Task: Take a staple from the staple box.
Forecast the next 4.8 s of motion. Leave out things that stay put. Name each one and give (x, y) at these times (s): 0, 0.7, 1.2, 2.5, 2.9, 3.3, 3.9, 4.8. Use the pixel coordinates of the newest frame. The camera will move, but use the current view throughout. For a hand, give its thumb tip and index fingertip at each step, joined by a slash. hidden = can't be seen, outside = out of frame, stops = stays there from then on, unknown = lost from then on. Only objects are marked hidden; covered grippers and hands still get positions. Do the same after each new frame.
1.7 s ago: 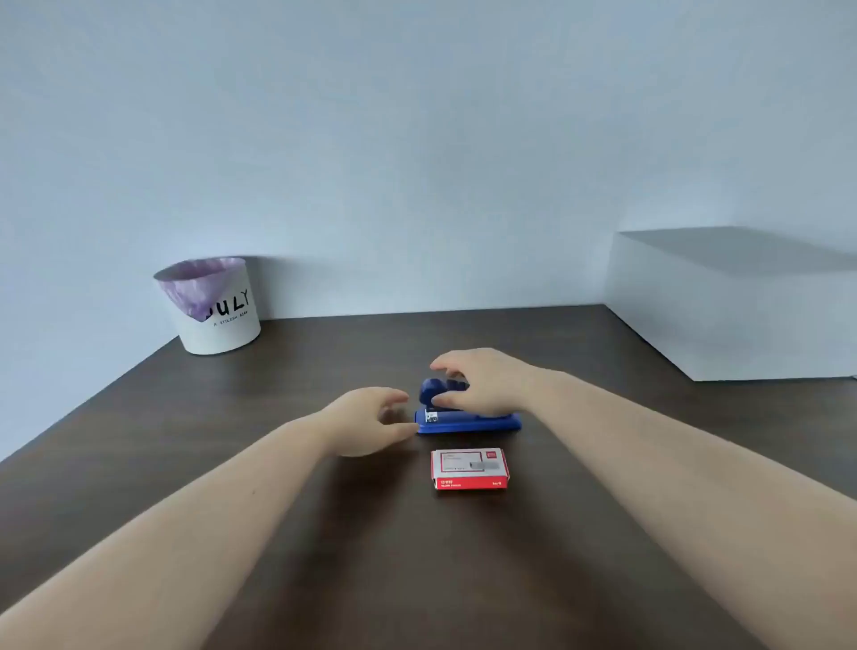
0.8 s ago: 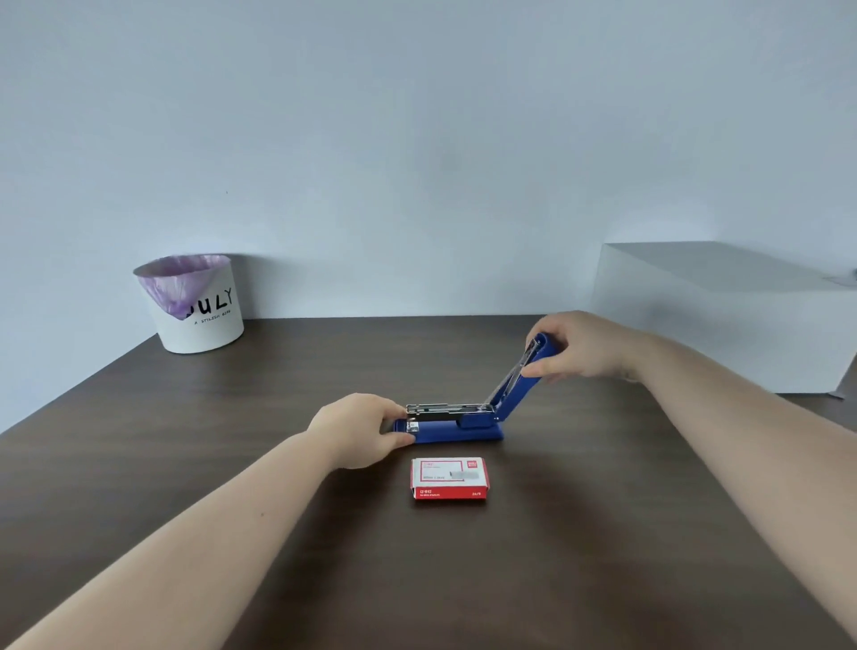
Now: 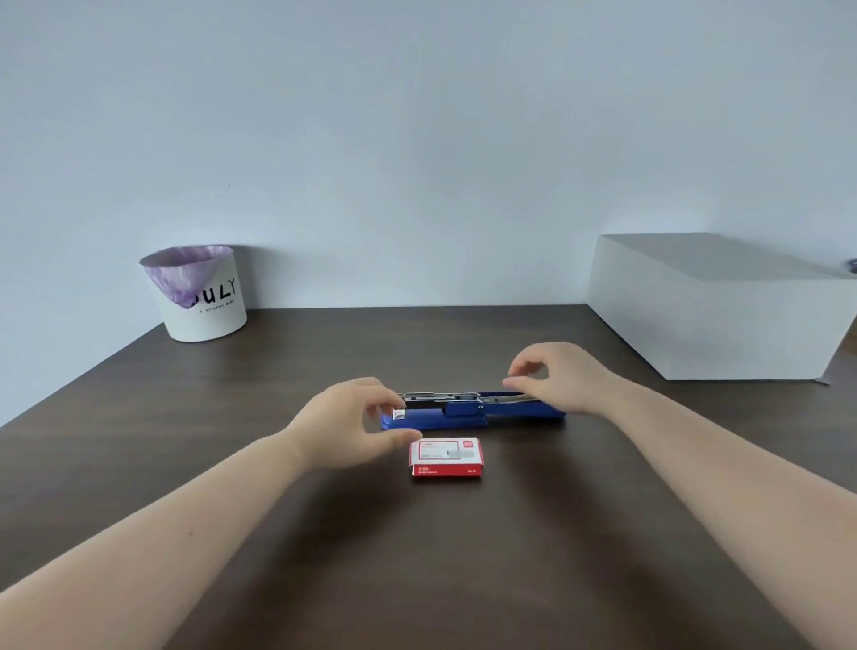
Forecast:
red and white staple box: (446, 457) (439, 442) (427, 426) (415, 423) (412, 431) (412, 440) (398, 422) (419, 447)
silver strip of staples: hidden hidden hidden hidden hidden (455, 451) (496, 412) hidden
left hand: (423, 436)/(409, 408) (449, 463)/(438, 428) (434, 448)/(427, 413) (421, 442)/(417, 405) (417, 452)/(414, 413) (419, 458)/(418, 423) (397, 439)/(391, 413) (420, 469)/(407, 432)
right hand: (505, 381)/(510, 378) (452, 427)/(444, 428) (459, 411)/(461, 412) (455, 447)/(452, 435) (447, 438)/(450, 444) (454, 441)/(447, 446) (512, 424)/(478, 402) (458, 432)/(456, 437)

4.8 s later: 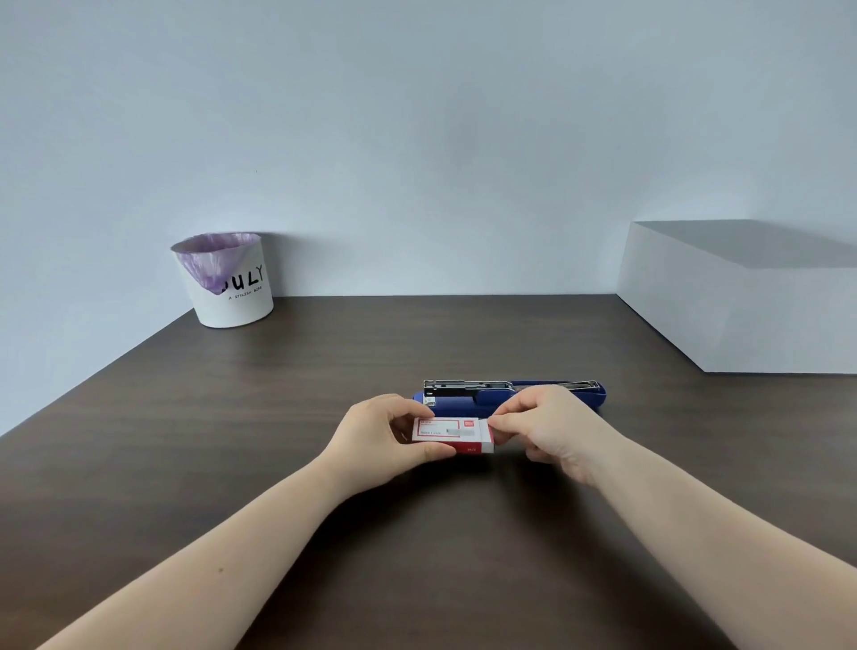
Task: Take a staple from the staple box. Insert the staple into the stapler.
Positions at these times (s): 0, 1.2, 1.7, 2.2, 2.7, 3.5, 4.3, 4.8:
blue stapler: (501, 395) (501, 395) (501, 395) (476, 398) (473, 398) (472, 398) (468, 400) (489, 398)
silver strip of staples: hidden (545, 397) (509, 383) (476, 371) (465, 380) hidden hidden hidden
left hand: (455, 455)/(439, 419) (429, 414)/(426, 399) (405, 403)/(409, 401) (427, 411)/(425, 384) (427, 410)/(425, 384) (426, 409)/(425, 385) stops
right hand: (492, 419)/(490, 425) (526, 375)/(522, 380) (495, 356)/(497, 351) (473, 378)/(477, 370) (461, 385)/(463, 377) (461, 376)/(460, 365) (464, 369)/(454, 374) (554, 395)/(570, 378)

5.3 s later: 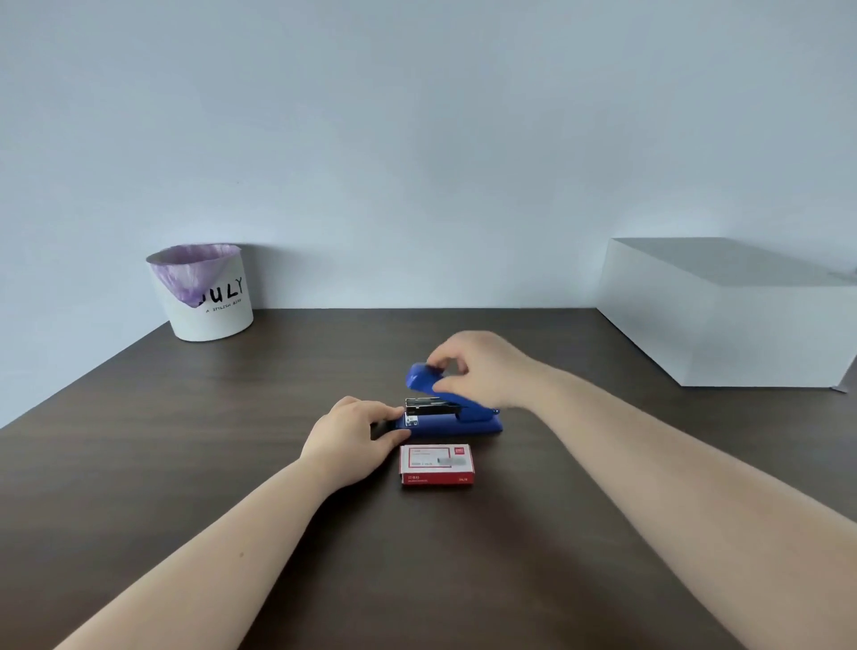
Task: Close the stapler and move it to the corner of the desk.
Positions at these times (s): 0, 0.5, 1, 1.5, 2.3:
blue stapler: (453, 409) (449, 411) (492, 366) (575, 318) (594, 302)
left hand: (405, 426)/(403, 404) (376, 392)/(374, 410) (431, 360)/(418, 379) (498, 336)/(485, 350) (499, 335)/(484, 348)
right hand: (437, 378)/(426, 365) (452, 407)/(457, 397) (496, 364)/(507, 357) (584, 319)/(592, 318) (607, 311)/(610, 302)

